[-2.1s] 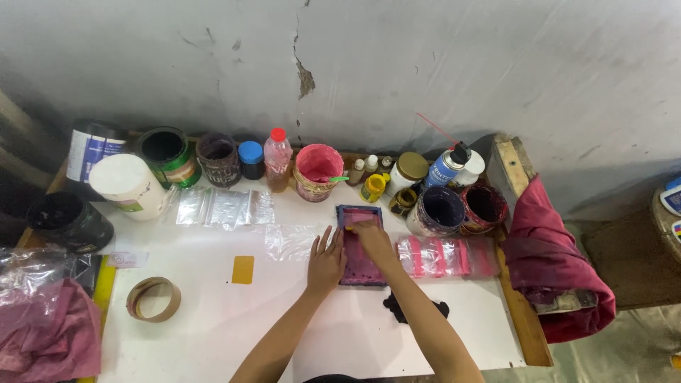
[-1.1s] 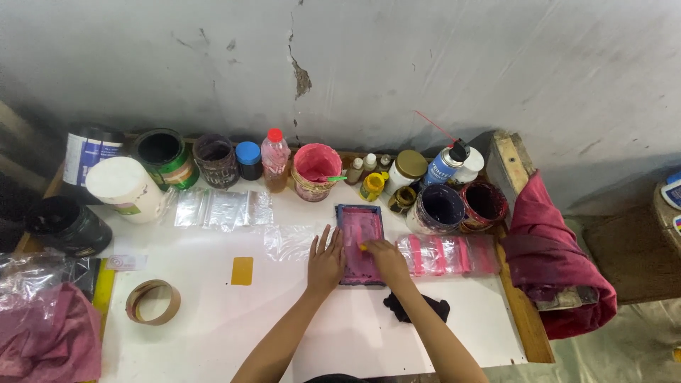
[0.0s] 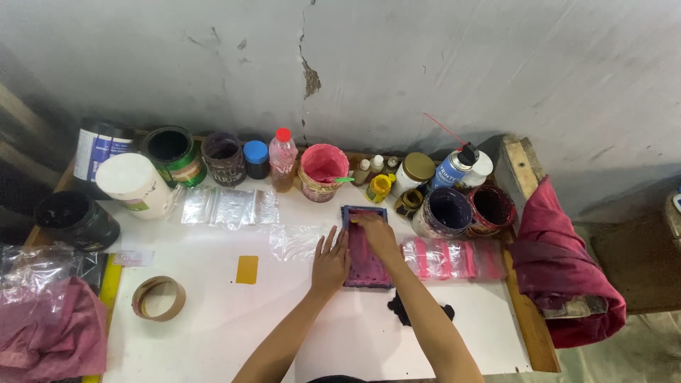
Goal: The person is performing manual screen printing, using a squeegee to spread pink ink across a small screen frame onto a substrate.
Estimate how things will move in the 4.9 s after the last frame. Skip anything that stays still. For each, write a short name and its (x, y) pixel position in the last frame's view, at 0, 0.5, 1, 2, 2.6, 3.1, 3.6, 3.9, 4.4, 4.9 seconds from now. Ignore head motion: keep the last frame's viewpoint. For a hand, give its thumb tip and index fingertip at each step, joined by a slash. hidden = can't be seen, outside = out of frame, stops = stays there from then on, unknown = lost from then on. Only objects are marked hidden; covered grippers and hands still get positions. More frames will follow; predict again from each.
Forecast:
small yellow squeegee: (356, 221) (359, 258) (370, 234) (374, 273) (367, 243) (374, 231) (368, 228) (360, 227) (361, 214) (362, 234)
right hand: (361, 220)/(351, 218) (368, 261)/(358, 257) (377, 237)/(366, 236) (382, 273)/(373, 271) (367, 245)/(373, 254) (373, 235)/(378, 242) (367, 232)/(373, 239) (358, 228)/(364, 234) (364, 216)/(362, 218) (370, 237)/(361, 232)

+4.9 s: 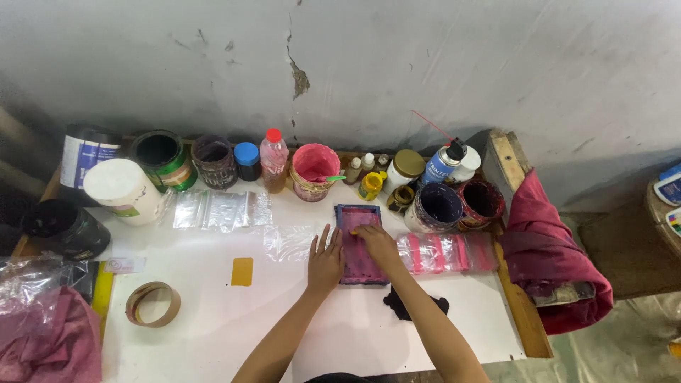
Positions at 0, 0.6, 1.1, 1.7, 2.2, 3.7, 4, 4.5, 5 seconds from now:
small blue screen-printing frame with pink ink: (361, 245) (361, 244) (361, 244) (361, 244) (361, 244) (361, 243) (372, 234) (366, 234) (327, 245)
small yellow squeegee: (355, 232) (362, 270) (362, 222) (366, 252) (369, 275) (378, 276) (391, 272) (382, 276) (343, 279)
left hand: (343, 251)/(342, 231) (343, 249)/(342, 231) (344, 249)/(342, 231) (343, 249)/(342, 230) (343, 249)/(342, 230) (310, 262)/(306, 250) (309, 261)/(306, 249) (307, 261)/(308, 250) (302, 258)/(302, 253)
right hand: (363, 234)/(354, 230) (369, 271)/(361, 270) (369, 221)/(360, 220) (372, 254)/(364, 251) (374, 277)/(368, 276) (379, 258)/(384, 255) (390, 252)/(395, 249) (384, 255)/(388, 251) (347, 261)/(350, 259)

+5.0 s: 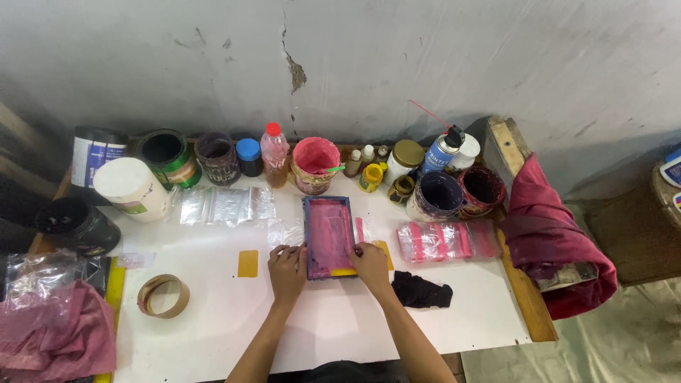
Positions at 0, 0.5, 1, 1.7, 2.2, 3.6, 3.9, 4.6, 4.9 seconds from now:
small yellow squeegee: (344, 272) (344, 272) (344, 272) (346, 268) (341, 261) (328, 245) (337, 223) stops
left hand: (305, 250)/(305, 246) (316, 258)/(312, 245) (316, 258)/(311, 245) (338, 283)/(317, 235) (339, 278)/(315, 236) stops
right hand: (350, 253)/(353, 251) (355, 252)/(357, 250) (355, 252)/(358, 250) (349, 274)/(344, 266) (343, 264)/(341, 261) (328, 250)/(332, 253) (333, 226)/(342, 231) (333, 222)/(342, 226) (331, 223)/(341, 226)

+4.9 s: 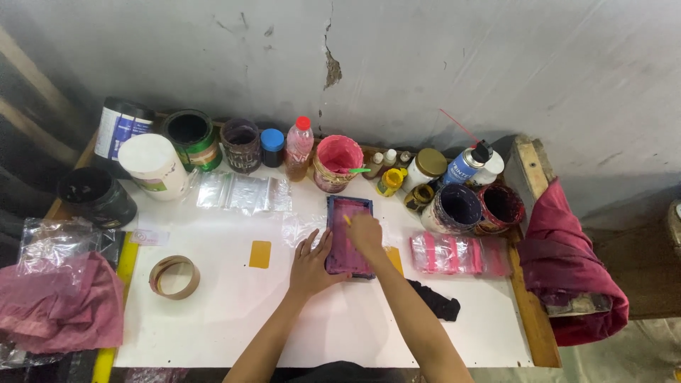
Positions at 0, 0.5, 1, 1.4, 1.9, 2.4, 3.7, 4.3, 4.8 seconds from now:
small yellow squeegee: (348, 220) (351, 222) (351, 211) (348, 224) (347, 243) (347, 261) (354, 229) (354, 255) (353, 254)
left hand: (349, 277)/(332, 233) (349, 277)/(332, 234) (350, 278)/(332, 233) (349, 278)/(332, 234) (349, 277)/(332, 233) (349, 278)/(332, 233) (350, 279)/(332, 234) (348, 278)/(332, 234) (341, 241)/(333, 223)
right hand: (346, 223)/(356, 226) (354, 225)/(357, 228) (354, 214)/(354, 216) (356, 229)/(350, 226) (356, 246)/(349, 244) (359, 266)/(351, 266) (357, 232)/(355, 228) (360, 257)/(354, 255) (359, 254)/(355, 256)

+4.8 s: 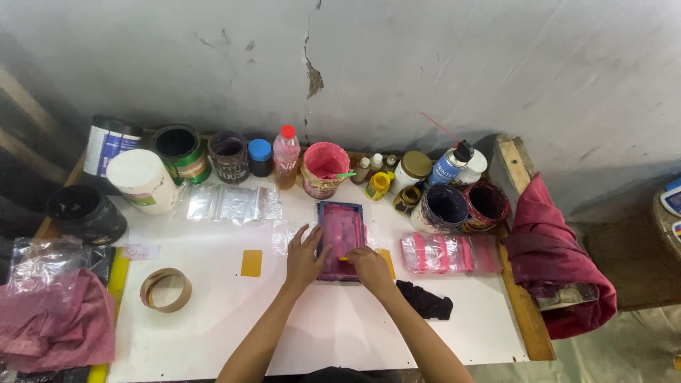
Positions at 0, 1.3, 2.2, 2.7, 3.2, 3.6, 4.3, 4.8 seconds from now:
small yellow squeegee: (345, 259) (343, 211) (337, 247) (356, 225) (342, 229) (334, 223) (339, 215) (338, 219)
right hand: (351, 258)/(347, 261) (346, 214)/(340, 211) (346, 247)/(337, 246) (352, 230)/(358, 234) (335, 229)/(342, 234) (331, 228)/(339, 231) (336, 213)/(346, 224) (341, 220)/(344, 220)

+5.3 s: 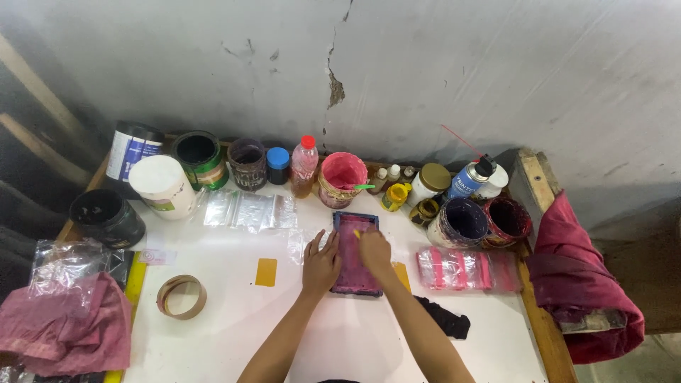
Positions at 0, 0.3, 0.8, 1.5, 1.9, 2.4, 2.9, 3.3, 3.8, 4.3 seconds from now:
small yellow squeegee: (358, 234) (352, 239) (355, 239) (357, 258) (361, 263) (355, 233) (356, 264) (366, 244) (345, 250) (351, 243)
right hand: (362, 237)/(367, 239) (350, 243)/(357, 247) (353, 240)/(361, 245) (365, 261)/(357, 257) (367, 267)/(360, 267) (362, 238)/(361, 240) (365, 271)/(361, 268) (365, 253)/(367, 255) (344, 253)/(349, 258) (351, 248)/(356, 251)

